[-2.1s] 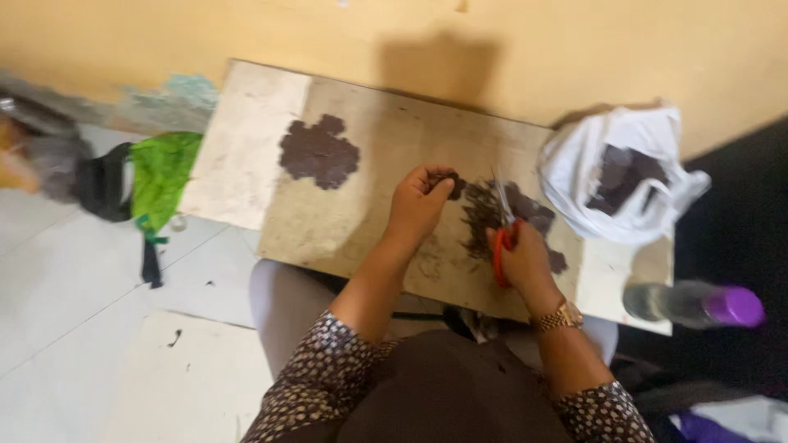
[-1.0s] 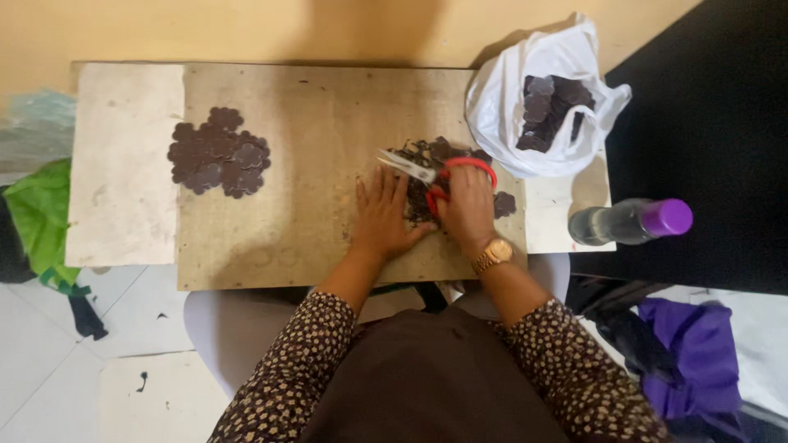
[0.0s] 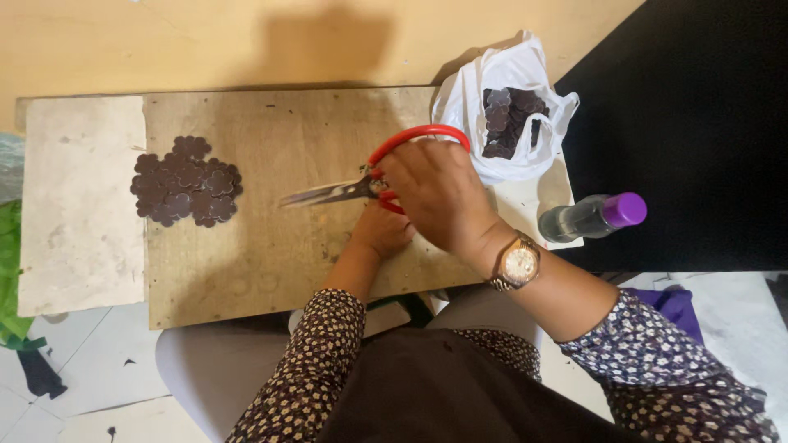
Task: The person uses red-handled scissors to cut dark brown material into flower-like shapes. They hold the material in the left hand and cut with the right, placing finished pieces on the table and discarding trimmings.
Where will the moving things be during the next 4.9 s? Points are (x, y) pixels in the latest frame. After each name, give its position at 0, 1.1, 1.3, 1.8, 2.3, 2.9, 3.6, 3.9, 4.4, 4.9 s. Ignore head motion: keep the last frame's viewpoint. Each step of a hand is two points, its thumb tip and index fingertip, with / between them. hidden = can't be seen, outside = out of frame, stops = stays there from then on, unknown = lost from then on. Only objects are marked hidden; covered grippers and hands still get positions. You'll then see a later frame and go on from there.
red-handled scissors: (374, 183) (419, 238) (458, 218) (535, 174) (517, 194) (549, 197) (461, 218) (453, 220) (467, 213) (470, 210)
dark brown flower-shaped piece: hidden (401, 251) (423, 210) (485, 167) (457, 167) (479, 201) (430, 153) (432, 153) (448, 165) (454, 165)
left hand: (430, 216)/(437, 194) (415, 238)/(411, 223) (427, 199)/(425, 195) (454, 171)/(456, 169) (455, 179)/(457, 170) (452, 202)/(474, 186) (423, 162)/(418, 152) (428, 165)/(416, 162) (450, 176)/(434, 181) (456, 175)/(439, 183)
right hand: (389, 193)/(380, 162) (414, 235)/(422, 221) (438, 207)/(447, 198) (496, 179)/(519, 177) (476, 206)/(486, 200) (492, 206)/(508, 197) (436, 227)/(429, 209) (440, 230)/(422, 211) (461, 224)/(431, 221) (470, 215)/(437, 222)

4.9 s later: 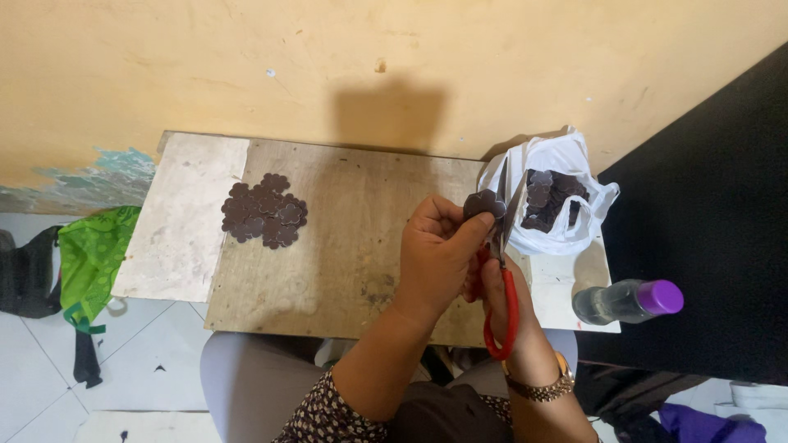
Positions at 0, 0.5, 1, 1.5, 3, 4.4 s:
dark brown flower-shaped piece: (484, 207) (476, 206) (466, 201) (477, 205) (475, 212) (473, 220)
left hand: (484, 216)/(468, 222) (474, 213)/(462, 216) (464, 206)/(456, 198) (479, 214)/(467, 208) (475, 219)/(468, 210) (475, 229)/(472, 222)
right hand: (495, 257)/(463, 263) (488, 257)/(471, 277) (475, 264)/(452, 268) (485, 268)/(459, 270) (486, 274)/(478, 289) (485, 286)/(468, 287)

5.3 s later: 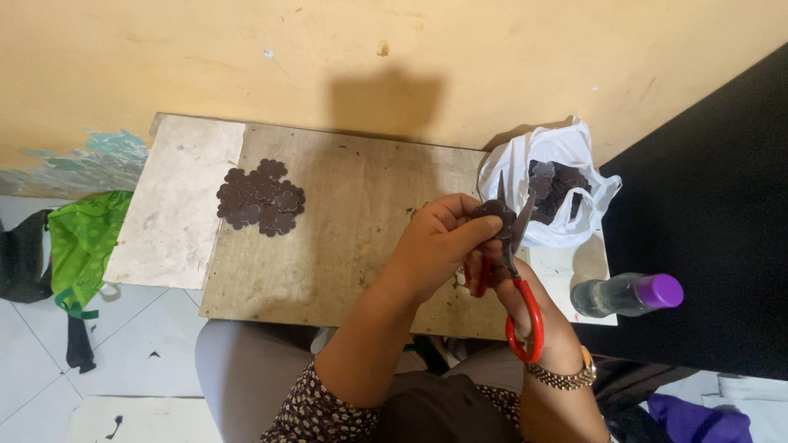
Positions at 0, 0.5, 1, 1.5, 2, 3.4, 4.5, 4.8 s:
red-handled scissors: (508, 258) (510, 251) (508, 252) (509, 253) (496, 252) stops
dark brown flower-shaped piece: (494, 218) (496, 221) (494, 219) (496, 219) (483, 217) (472, 210) (458, 208) (459, 209)
left hand: (491, 221)/(491, 225) (497, 224)/(496, 225) (496, 222)/(492, 225) (496, 222)/(494, 225) (483, 214)/(484, 214) (474, 206)/(476, 209) (472, 212)/(470, 200) (474, 214)/(473, 202)
right hand: (506, 283)/(469, 244) (505, 269)/(472, 258) (505, 267)/(472, 267) (505, 262)/(474, 273) (494, 265)/(461, 267) (487, 260)/(464, 270) (486, 261)/(465, 275) (487, 262)/(469, 276)

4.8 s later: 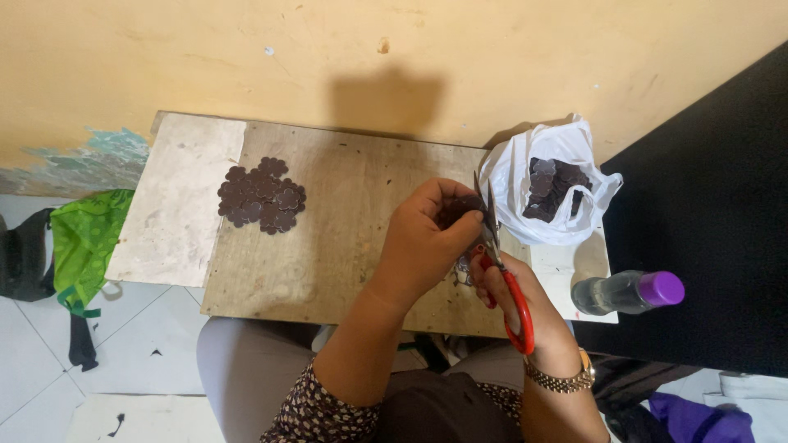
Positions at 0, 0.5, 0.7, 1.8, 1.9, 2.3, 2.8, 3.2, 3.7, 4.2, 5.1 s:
dark brown flower-shaped piece: (462, 210) (463, 204) (460, 199) (473, 193) (473, 195) (475, 203) (473, 205) (477, 202) (482, 204) stops

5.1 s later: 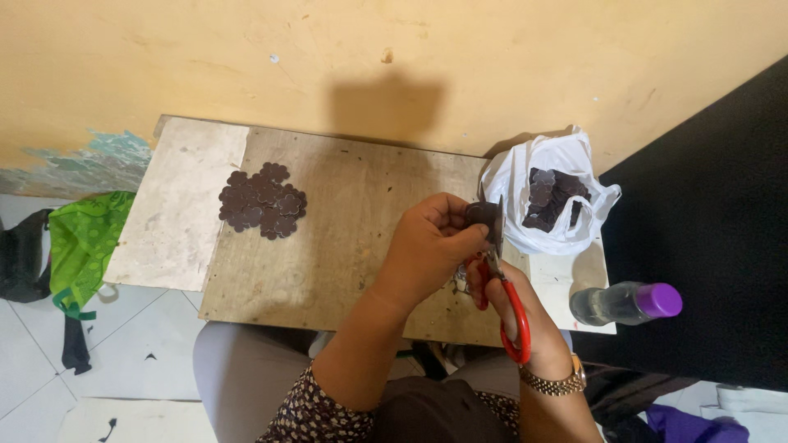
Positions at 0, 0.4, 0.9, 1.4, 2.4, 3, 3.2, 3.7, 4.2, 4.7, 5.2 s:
red-handled scissors: (494, 266) (494, 264) (502, 270) stops
dark brown flower-shaped piece: (483, 218) (484, 217) (491, 231) (489, 232) (491, 235) (490, 238) (490, 235) (487, 232) (486, 231) (500, 240) (492, 241)
left hand: (482, 229)/(480, 220) (483, 229)/(480, 220) (490, 237)/(489, 235) (488, 237)/(490, 235) (493, 239)/(490, 236) (489, 238)/(488, 235) (491, 234)/(487, 228) (486, 233)/(485, 228) (487, 233)/(482, 227) (495, 240)/(491, 238) (489, 237)/(491, 235)
right hand: (491, 282)/(472, 290) (492, 281)/(469, 288) (503, 291)/(464, 274) (494, 292)/(465, 283) (496, 293)/(467, 281) (500, 295)/(466, 277) (506, 295)/(466, 274) (501, 293)/(464, 272) (493, 286)/(469, 265) (505, 286)/(473, 284) (501, 285)/(472, 288)

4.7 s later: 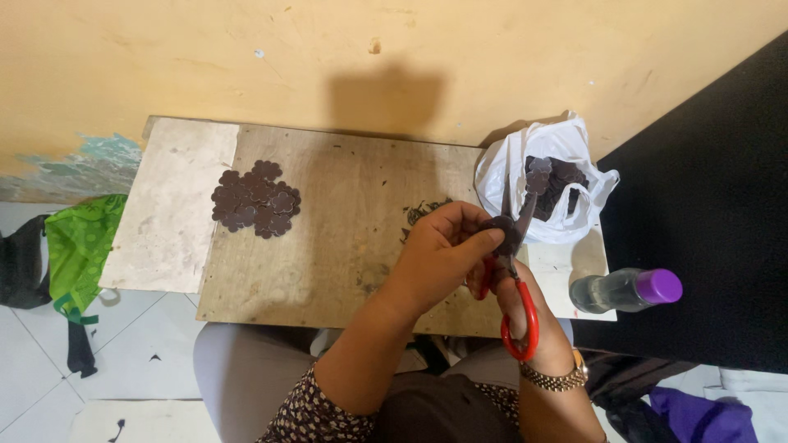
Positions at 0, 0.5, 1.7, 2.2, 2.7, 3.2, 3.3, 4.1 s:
red-handled scissors: (511, 261) (505, 263) (494, 258) (496, 259) (496, 261) (500, 258) (499, 258) (498, 250)
dark brown flower-shaped piece: (500, 234) (491, 234) (476, 224) (482, 230) (482, 230) (481, 228) (479, 227) (469, 212)
left hand: (494, 234)/(490, 232) (489, 230)/(491, 228) (481, 222)/(482, 220) (484, 226)/(485, 224) (485, 228)/(485, 228) (488, 222)/(487, 223) (484, 222)/(484, 221) (481, 215)/(479, 214)
right hand: (506, 281)/(473, 279) (502, 280)/(472, 283) (495, 279)/(468, 281) (496, 275)/(469, 284) (499, 282)/(464, 283) (498, 273)/(477, 288) (496, 274)/(480, 288) (496, 262)/(482, 283)

